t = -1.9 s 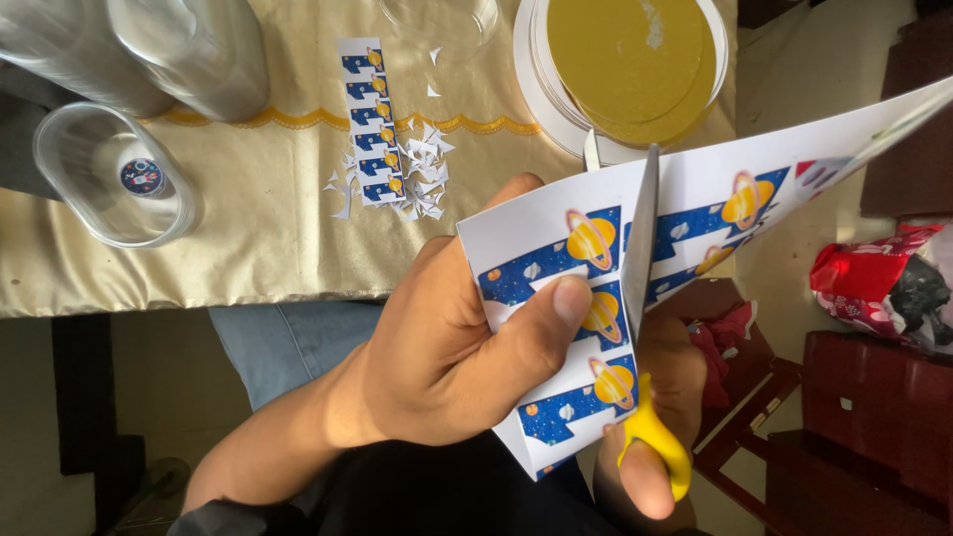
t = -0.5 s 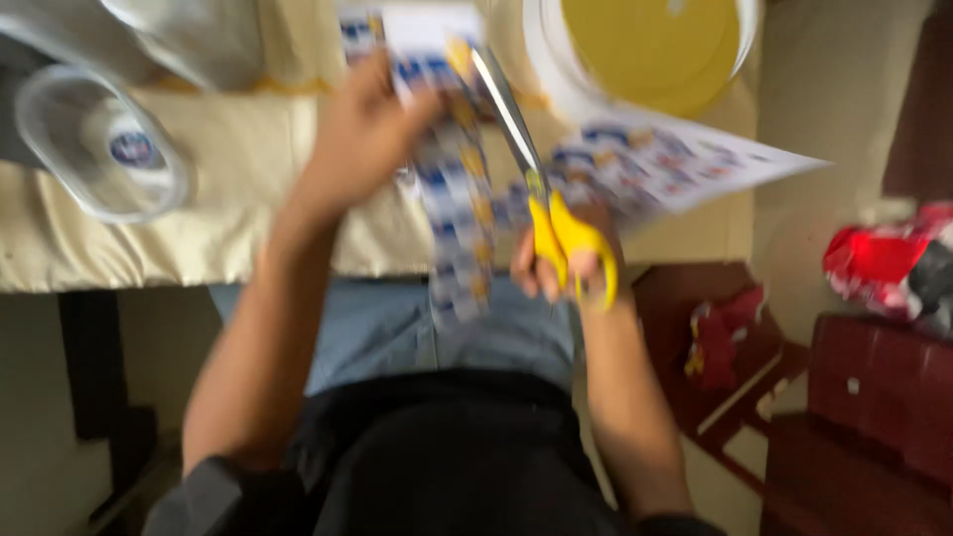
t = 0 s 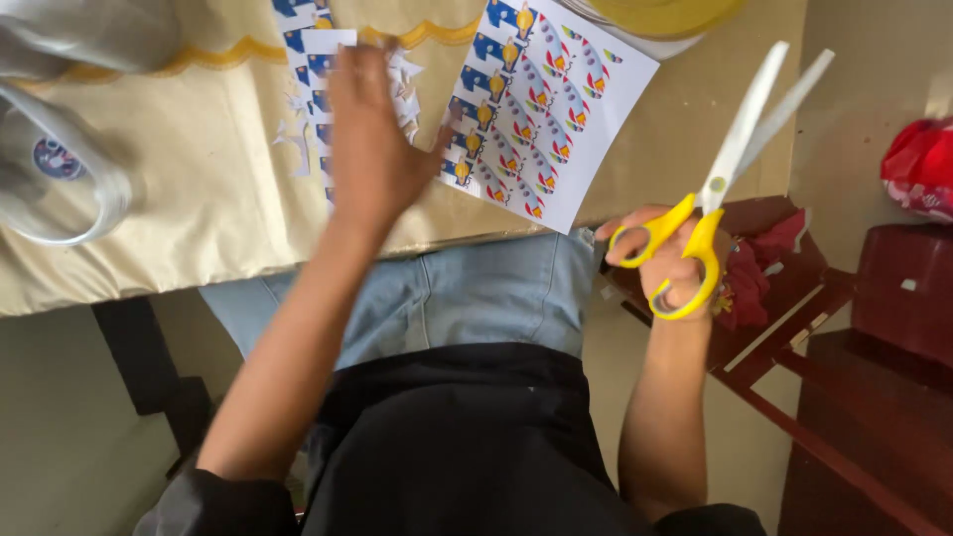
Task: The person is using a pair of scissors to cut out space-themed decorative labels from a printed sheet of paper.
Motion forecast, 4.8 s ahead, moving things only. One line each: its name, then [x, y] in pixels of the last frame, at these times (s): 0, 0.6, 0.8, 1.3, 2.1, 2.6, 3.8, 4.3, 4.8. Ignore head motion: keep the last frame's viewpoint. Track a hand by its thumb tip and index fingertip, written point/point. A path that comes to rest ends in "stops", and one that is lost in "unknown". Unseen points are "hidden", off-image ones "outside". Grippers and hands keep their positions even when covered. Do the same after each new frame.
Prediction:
yellow-handled scissors: [710, 201] [680, 213] [620, 239] [581, 334] [573, 344] [571, 348] [574, 350] [588, 348] [569, 353]
printed sheet of space labels: [543, 112] [542, 99] [492, 89] [547, 111] [512, 132] [501, 142] [482, 151] [497, 157] [464, 157]
left hand: [451, 115]/[381, 36] [484, 119]/[471, 97] [441, 86]/[438, 46] [409, 73]/[402, 7] [378, 112]/[359, 73] [366, 129]/[346, 105] [349, 113]/[317, 85] [358, 104]/[314, 70] [338, 155]/[279, 81]
right hand: [683, 264]/[657, 223] [639, 244]/[631, 221] [602, 300]/[589, 261] [601, 463]/[532, 345] [585, 496]/[531, 354] [580, 501]/[530, 351] [585, 509]/[534, 352] [609, 496]/[536, 344] [572, 506]/[541, 358]

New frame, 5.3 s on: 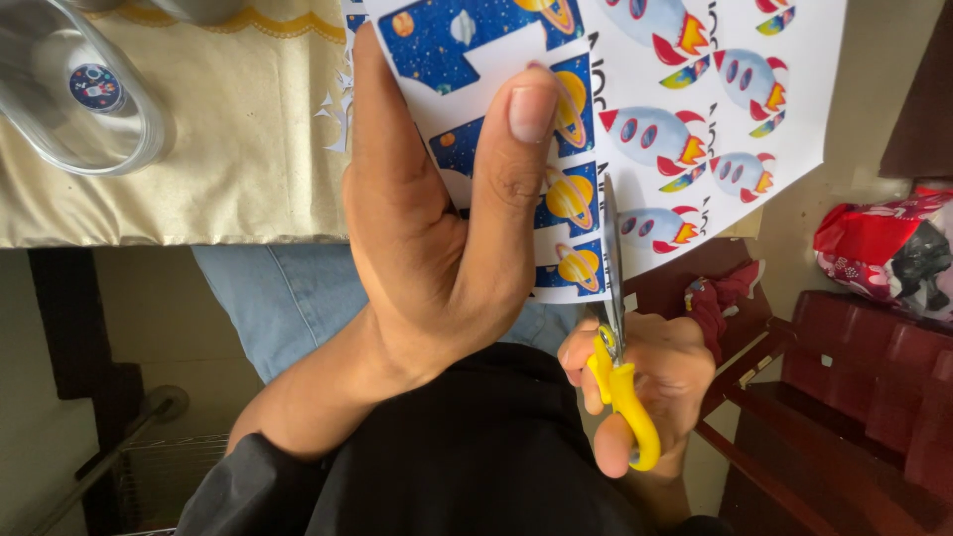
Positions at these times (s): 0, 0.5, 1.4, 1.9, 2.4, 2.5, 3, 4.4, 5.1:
yellow-handled scissors: [614, 345] [616, 346] [628, 366] [635, 380] [634, 376] [633, 377] [632, 366] [596, 322] [589, 292]
printed sheet of space labels: [625, 141] [632, 142] [660, 141] [682, 139] [666, 125] [668, 126] [651, 124] [636, 79] [603, 43]
left hand: [512, 127]/[481, 70] [542, 123]/[487, 58] [577, 151]/[530, 90] [598, 166]/[559, 87] [579, 162]/[555, 97] [583, 168]/[566, 99] [584, 177]/[564, 111] [517, 76]/[518, 74] [520, 108]/[524, 85]
right hand: [612, 467]/[577, 363] [618, 472]/[576, 380] [630, 476]/[583, 365] [627, 470]/[588, 375] [631, 471]/[587, 380] [633, 470]/[587, 380] [617, 447]/[583, 367] [596, 410]/[550, 352] [590, 397]/[558, 338]

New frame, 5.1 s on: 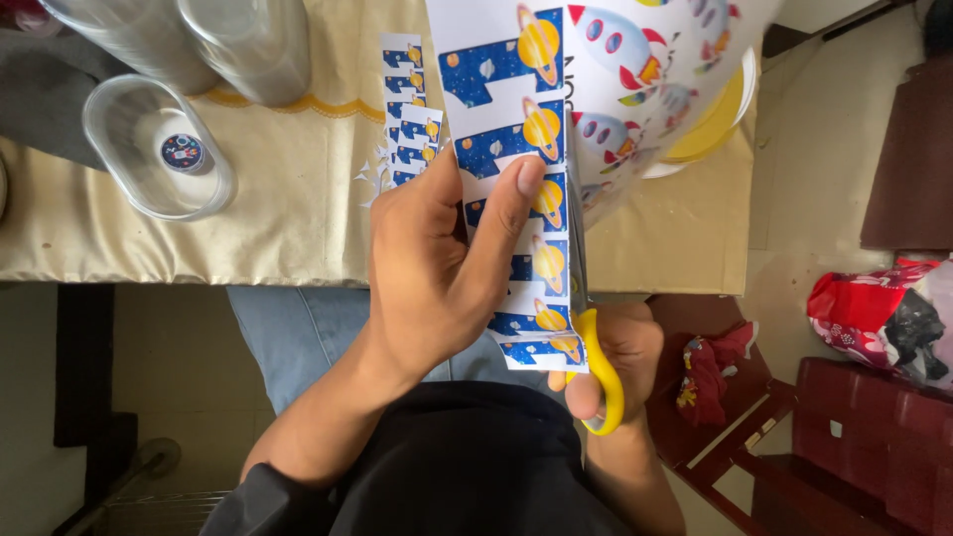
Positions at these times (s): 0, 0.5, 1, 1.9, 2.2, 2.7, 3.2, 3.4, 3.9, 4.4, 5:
yellow-handled scissors: [585, 320] [580, 316] [562, 308] [581, 319] [575, 314] [567, 294] [529, 194] [560, 200] [651, 282] [561, 279] [672, 262]
printed sheet of space labels: [588, 127] [587, 127] [583, 137] [607, 131] [591, 123] [597, 120] [553, 108] [583, 195] [571, 210] [568, 226] [590, 209]
strip of blue number-one labels: hidden hidden hidden hidden hidden hidden [471, 166] [423, 190] [424, 180] stops
left hand: [529, 168]/[532, 153] [535, 173]/[536, 162] [512, 118]/[524, 111] [521, 116]/[527, 106] [512, 114]/[521, 98] [517, 123]/[518, 123] [477, 97]/[479, 109] [424, 114]/[414, 119] [550, 265]/[501, 184] [517, 291]/[493, 204] [531, 264]/[532, 221]
right hand: [586, 404]/[559, 365] [580, 404]/[551, 363] [564, 399]/[537, 351] [574, 413]/[539, 346] [563, 392]/[536, 340] [567, 386]/[527, 328] [552, 277]/[506, 258] [562, 248]/[543, 246] [622, 292]/[619, 290] [544, 290]/[555, 290] [615, 293]/[634, 267]

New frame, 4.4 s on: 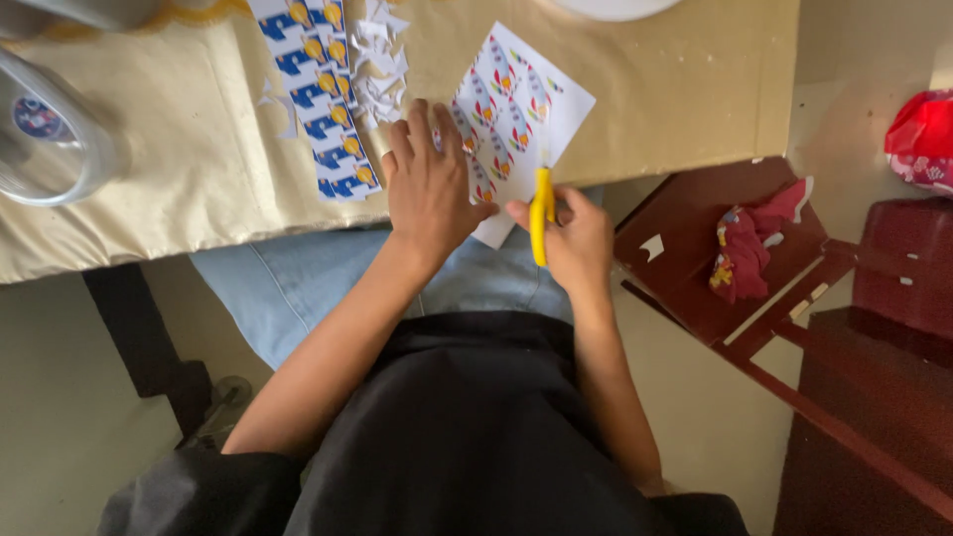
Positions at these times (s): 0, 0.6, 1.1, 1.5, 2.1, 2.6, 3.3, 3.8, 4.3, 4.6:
yellow-handled scissors: [542, 186] [665, 156] [636, 195] [566, 263] [519, 280] [510, 279] [518, 277] [543, 286] [555, 307] [553, 299]
printed sheet of space labels: [514, 127] [493, 114] hidden hidden hidden hidden hidden hidden hidden hidden
left hand: [490, 209]/[436, 103] [455, 197]/[465, 128] [255, 11]/[302, 8] outside outside/[252, 11] outside/[244, 36] [260, 26]/[298, 40] [323, 77]/[382, 146] [412, 116]/[430, 240] [398, 108]/[428, 231]
right hand: [521, 204]/[537, 199] [591, 208]/[614, 170] [641, 308]/[610, 219] [577, 395]/[551, 292] [507, 440]/[513, 316] [503, 430]/[494, 296] [498, 446]/[491, 305] [520, 446]/[505, 325] [529, 448]/[516, 334] [526, 441]/[529, 327]

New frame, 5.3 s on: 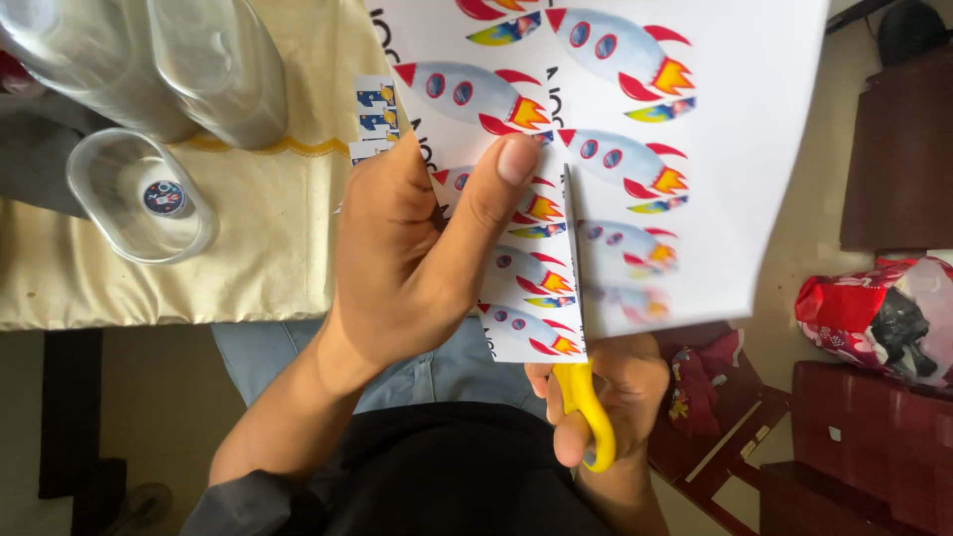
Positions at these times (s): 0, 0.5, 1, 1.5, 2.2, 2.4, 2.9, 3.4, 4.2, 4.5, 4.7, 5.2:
yellow-handled scissors: [581, 365] [581, 366] [599, 360] [602, 345] [597, 339] [599, 339] [602, 320] [608, 303] [546, 258] [500, 255] [522, 279] [548, 288]
printed sheet of space labels: [610, 164] [599, 167] [631, 177] [638, 176] [643, 169] [638, 175] [636, 189] [633, 213] [574, 211] [467, 186] stops
strip of rocket labels: hidden hidden hidden hidden hidden hidden hidden hidden hidden [425, 225] [434, 284] [468, 291]
left hand: [522, 154]/[534, 164] [535, 173]/[533, 173] [562, 205]/[569, 186] [579, 222]/[576, 214] [577, 160]/[565, 191] [580, 167]/[581, 184] [586, 187]/[561, 230] [602, 204]/[579, 239] [528, 176]/[529, 207] [412, 188]/[416, 201] [427, 251]/[429, 253] [425, 258]/[427, 260]
right hand: [576, 456]/[546, 374] [573, 457]/[553, 398] [563, 428]/[548, 362] [576, 428]/[558, 338] [573, 428]/[573, 311] [570, 427]/[572, 312] [578, 425]/[594, 286] [571, 387]/[598, 288] [540, 296]/[533, 269] [500, 285]/[485, 284] [488, 317]/[494, 287] [513, 325]/[528, 303]

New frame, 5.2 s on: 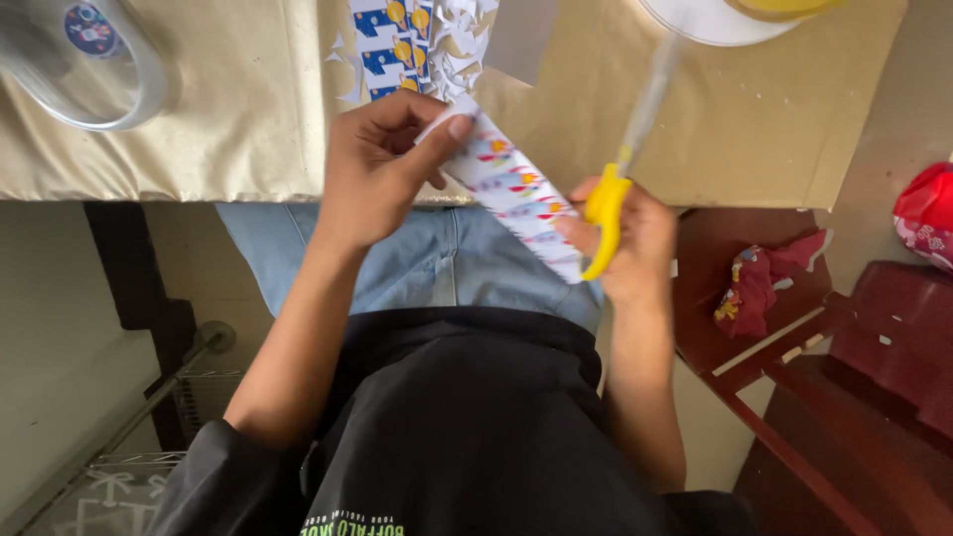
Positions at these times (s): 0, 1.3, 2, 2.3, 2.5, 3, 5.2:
yellow-handled scissors: [616, 179] [698, 152] [468, 178] [434, 104] [275, 197] [239, 230] outside
strip of blue number-one labels: [423, 37] [380, 90] [237, 145] [281, 246] [368, 252] [321, 303] [86, 268]
strip of blue number-one labels: [384, 48] [365, 82] [205, 111] [213, 146] [329, 132] [230, 205] outside
strip of rocket labels: [514, 186] [619, 148] [565, 128] stops
pile of white paper scraps: [462, 45] [462, 45] [462, 45] [462, 45] [462, 45] [462, 45] outside
left hand: [453, 125]/[456, 128] [356, 31]/outside [201, 107]/[216, 110] [292, 218]/[312, 186] [359, 222]/[372, 211] [310, 262]/[319, 243] [105, 270]/[135, 270]
right hand: [562, 224]/[586, 197] [672, 192]/[727, 155] [521, 204]/[508, 145] [459, 175]/[455, 63] [339, 249]/[315, 179] [472, 16]/outside outside

